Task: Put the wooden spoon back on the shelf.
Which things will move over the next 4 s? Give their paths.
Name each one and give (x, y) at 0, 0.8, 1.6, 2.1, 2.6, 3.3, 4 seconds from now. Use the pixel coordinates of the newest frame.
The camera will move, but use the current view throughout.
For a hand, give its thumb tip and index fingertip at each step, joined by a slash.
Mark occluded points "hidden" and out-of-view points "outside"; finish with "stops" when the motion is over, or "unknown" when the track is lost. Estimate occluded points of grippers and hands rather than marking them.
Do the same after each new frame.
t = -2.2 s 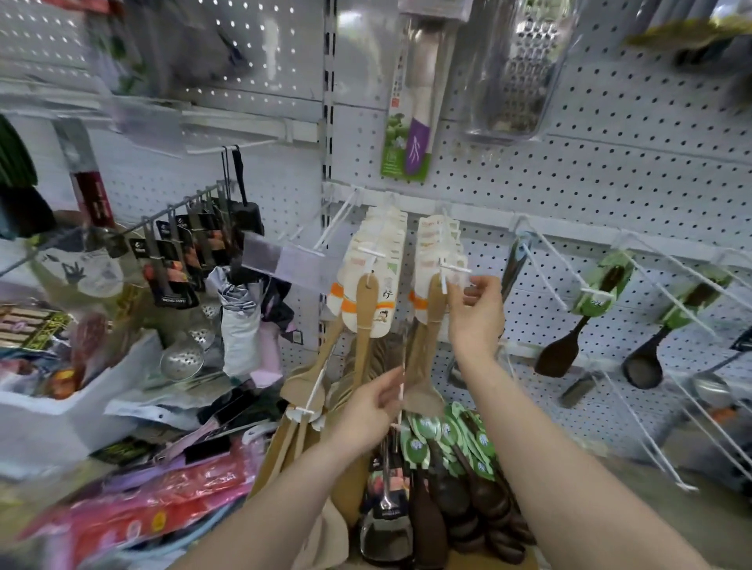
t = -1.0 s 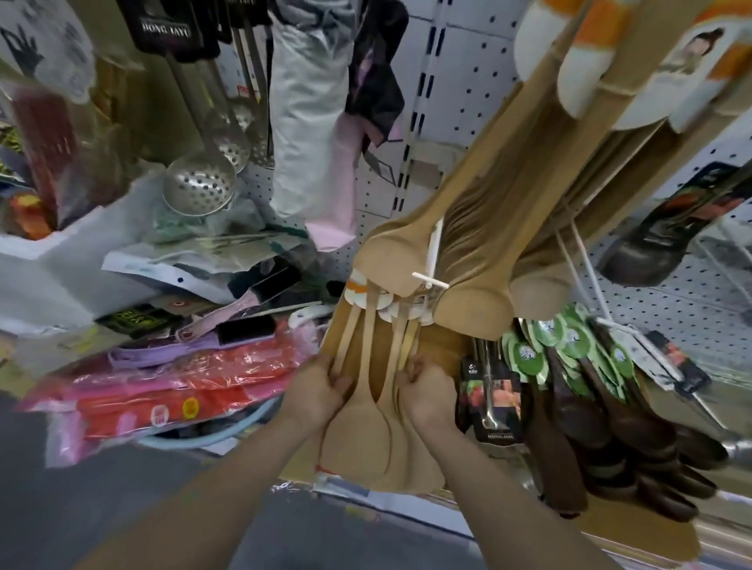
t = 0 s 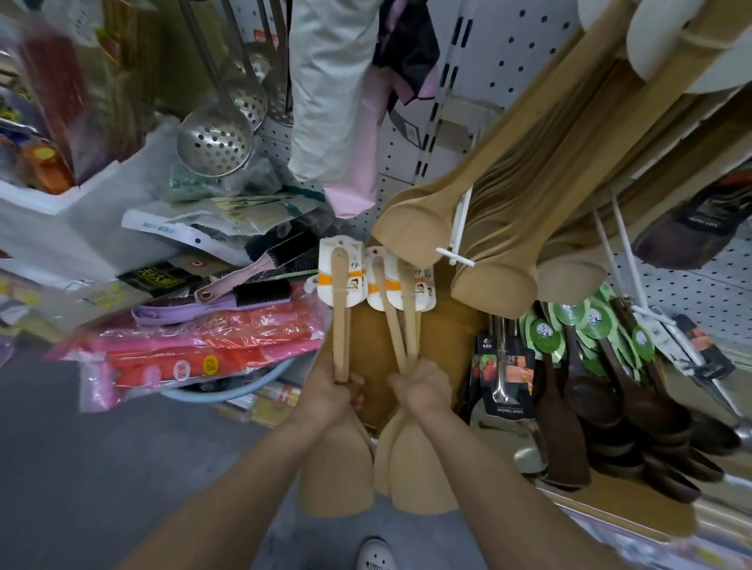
bunch of wooden spatulas: (374, 394) (336, 450) outside outside hidden (638, 420) (519, 264)
left hand: (353, 385)/(348, 358) (280, 422)/(347, 439) unknown
right hand: (394, 375)/(407, 371) (287, 494)/(305, 452) unknown

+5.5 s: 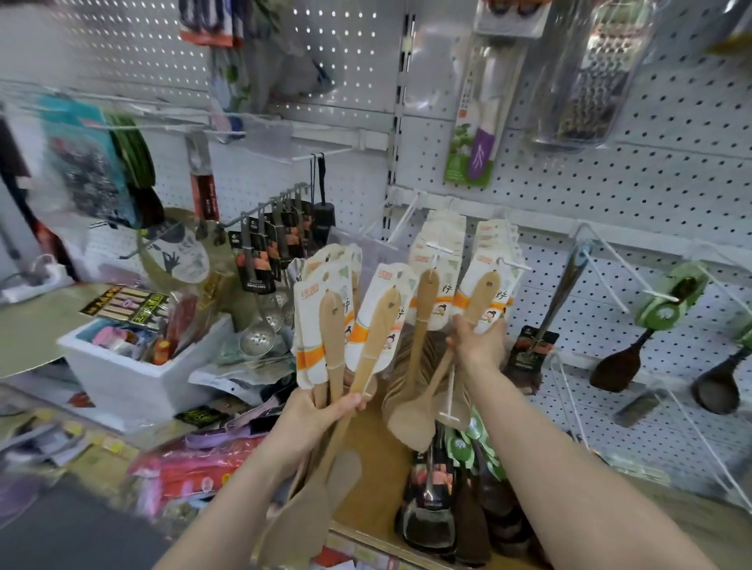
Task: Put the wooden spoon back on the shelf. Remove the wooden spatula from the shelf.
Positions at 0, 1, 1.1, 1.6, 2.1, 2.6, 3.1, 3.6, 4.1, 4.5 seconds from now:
bunch of wooden spatulas: (327, 405) (379, 399) (375, 396) (365, 396) (372, 399) (409, 420) (410, 433) (397, 421) (411, 402) (418, 404)
wooden spatula with card label: (347, 417) (467, 435) (470, 432) (450, 391) (451, 351) (482, 325) hidden hidden hidden hidden
wooden spatula with card label: hidden hidden hidden hidden hidden (419, 417) (463, 448) (488, 422) (492, 388) (478, 361)
wooden spatula with card label: hidden hidden hidden hidden hidden hidden hidden (413, 411) (426, 403) (430, 405)
left hand: (361, 395)/(363, 401) (407, 402)/(408, 393) (401, 402)/(403, 394) (400, 399)/(396, 391) (404, 406)/(406, 395) (436, 421)/(435, 433) (439, 408)/(445, 431) (418, 393)/(422, 427) (428, 386)/(440, 403) (432, 386)/(444, 386)
right hand: (461, 315)/(485, 318) (509, 310)/(502, 328) (510, 309)/(501, 327) (505, 301)/(497, 314) (501, 298)/(505, 307) (415, 334)/(432, 324) (472, 342)/(504, 329) (480, 321)/(517, 310) (485, 305)/(518, 300) (493, 310)/(521, 296)

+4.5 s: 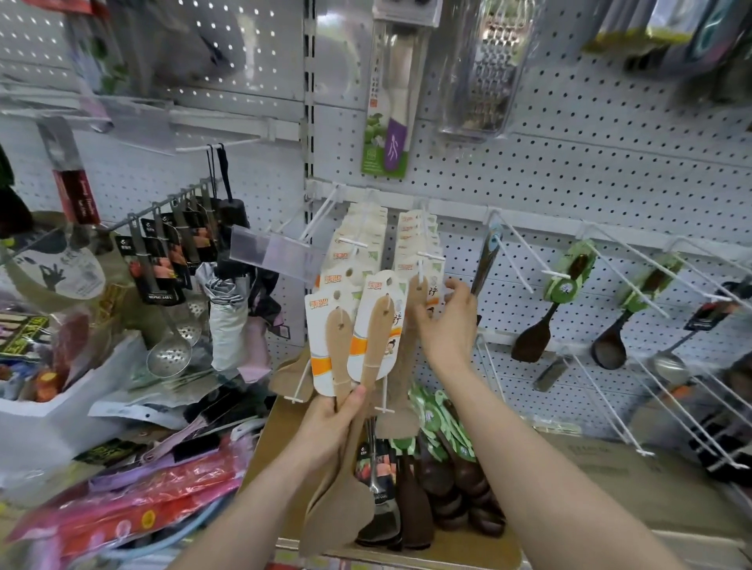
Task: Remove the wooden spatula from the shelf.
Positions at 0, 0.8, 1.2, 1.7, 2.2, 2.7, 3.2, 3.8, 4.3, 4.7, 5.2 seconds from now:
bunch of wooden spatulas: (348, 405) (337, 416) (326, 414) (338, 412) (358, 424) (355, 416) (337, 413) (335, 411) (364, 416) (383, 406) (372, 385)
wooden spatula with card label: (360, 405) (405, 438) (418, 416) (402, 357) (415, 297) hidden hidden hidden hidden hidden hidden
wooden spatula with card label: hidden hidden hidden hidden (361, 425) (388, 436) (412, 408) (404, 352) (410, 329) hidden hidden
left hand: (361, 385)/(374, 383) (354, 393)/(366, 414) (342, 388)/(355, 410) (352, 387)/(360, 412) (382, 394)/(373, 421) (380, 398)/(385, 389) (340, 373)/(353, 410) (335, 371)/(357, 396) (366, 375)/(387, 407) (394, 381)/(406, 395) (378, 376)/(390, 380)
right hand: (417, 301)/(443, 284) (426, 310)/(429, 312) (430, 301)/(435, 308) (421, 285)/(433, 293) (391, 318)/(391, 321) (422, 320)/(427, 329) (443, 297)/(447, 306) (439, 275)/(440, 281) (442, 277)/(428, 288) (440, 275)/(432, 287) (432, 275)/(426, 287)

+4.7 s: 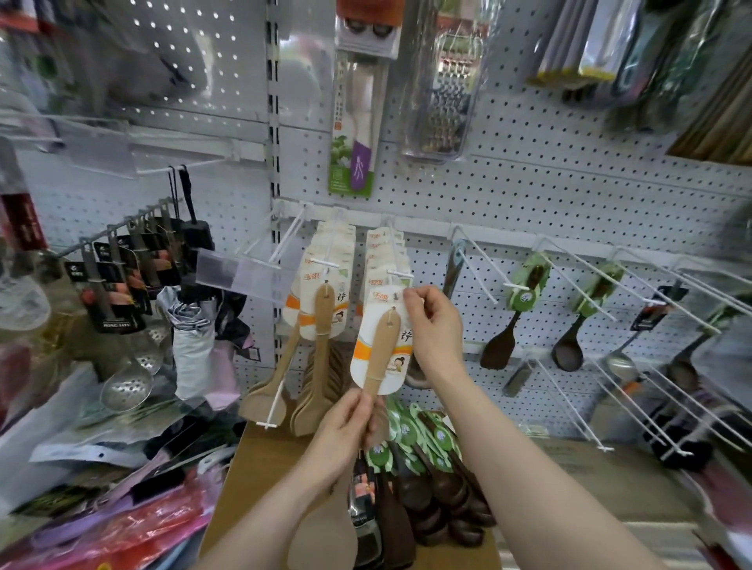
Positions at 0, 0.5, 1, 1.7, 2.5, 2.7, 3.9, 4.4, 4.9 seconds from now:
bunch of wooden spatulas: (358, 423) (347, 400) (366, 364) (360, 366) stops
steel spatula with black label: hidden hidden hidden hidden hidden hidden (310, 528) (303, 525) (301, 552)
steel spatula with black label: (353, 495) (353, 495) (353, 495) (353, 495) (342, 501) (328, 513) (282, 516) (264, 528) (243, 563)
left hand: (369, 398)/(382, 411) (353, 394)/(365, 397) (348, 419)/(345, 386) (316, 553)/(316, 531) (325, 555)/(322, 549) outside/(303, 559) (293, 484)/(267, 488) (273, 505)/(274, 507) (251, 530)/(252, 524)
right hand: (409, 290)/(402, 303) (402, 291)/(396, 302) (414, 325)/(417, 325) (381, 522)/(382, 507) (364, 544)/(361, 534) (352, 560)/(341, 542) (301, 482)/(313, 482) (293, 483)/(299, 484) (287, 505)/(295, 495)

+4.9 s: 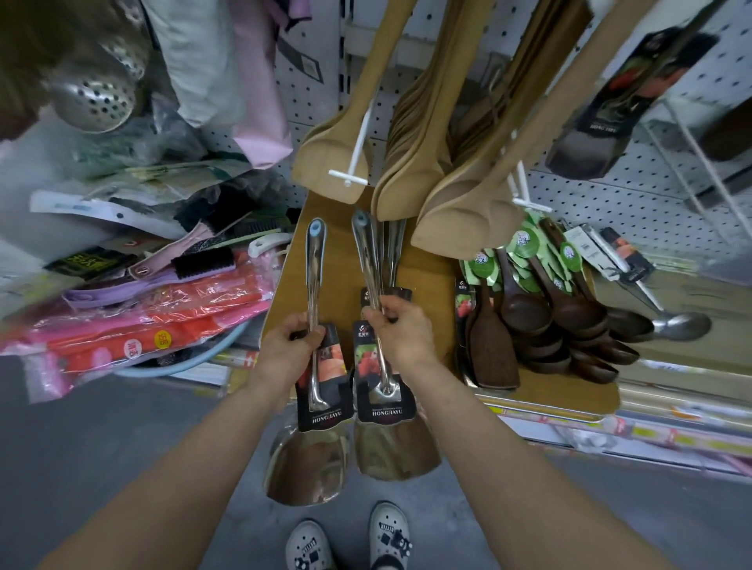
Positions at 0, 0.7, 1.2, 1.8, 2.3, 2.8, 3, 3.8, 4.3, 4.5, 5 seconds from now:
steel spatula with black label: (383, 358) (502, 500) outside outside (743, 226) (672, 105) (664, 84) (671, 63) stops
steel spatula with black label: (315, 364) (388, 502) (576, 459) (568, 276) (567, 221) (562, 189) (560, 185) (639, 235) (637, 191) (618, 172) (611, 114)
left hand: (321, 328)/(323, 322) (415, 503)/(423, 522) outside outside outside outside/(749, 119) outside/(733, 118) outside outside outside (730, 103)/(723, 64)
right hand: (367, 308)/(374, 297) (503, 487)/(510, 501) outside outside outside outside outside/(733, 28) outside outside outside outside

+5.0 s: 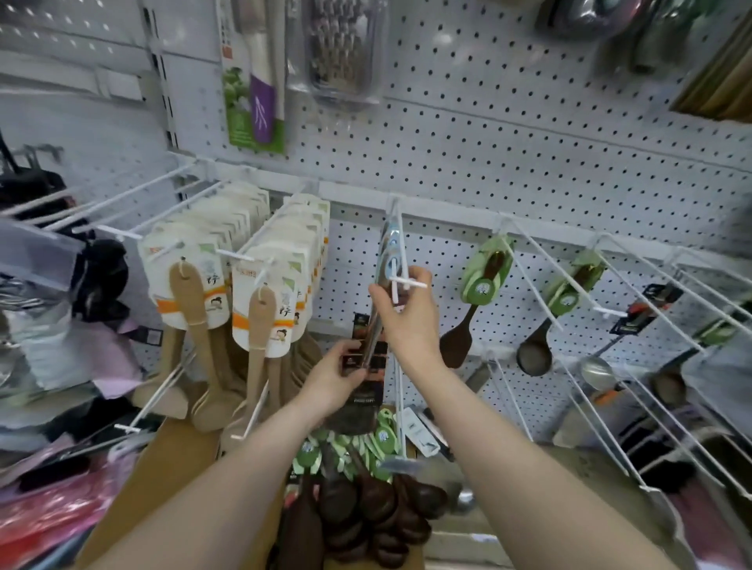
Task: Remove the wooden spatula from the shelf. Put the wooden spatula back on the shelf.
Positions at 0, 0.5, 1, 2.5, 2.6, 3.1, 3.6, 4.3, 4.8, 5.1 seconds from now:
bunch of steel spatulas: (196, 508) (196, 508) (196, 508) (158, 550) (158, 549) (158, 549) (169, 544) outside outside outside
steel spatula with black label: hidden hidden (271, 498) (212, 516) (212, 515) (229, 512) (229, 518) outside outside outside
left hand: (363, 370)/(361, 348) (223, 463)/(235, 449) outside/(146, 564) outside outside (179, 535)/(146, 525) (200, 501)/(192, 500) outside outside outside
right hand: (373, 285)/(397, 275) (298, 440)/(302, 435) outside/(251, 556) outside outside (232, 510)/(251, 494) (219, 483)/(236, 470) outside outside outside

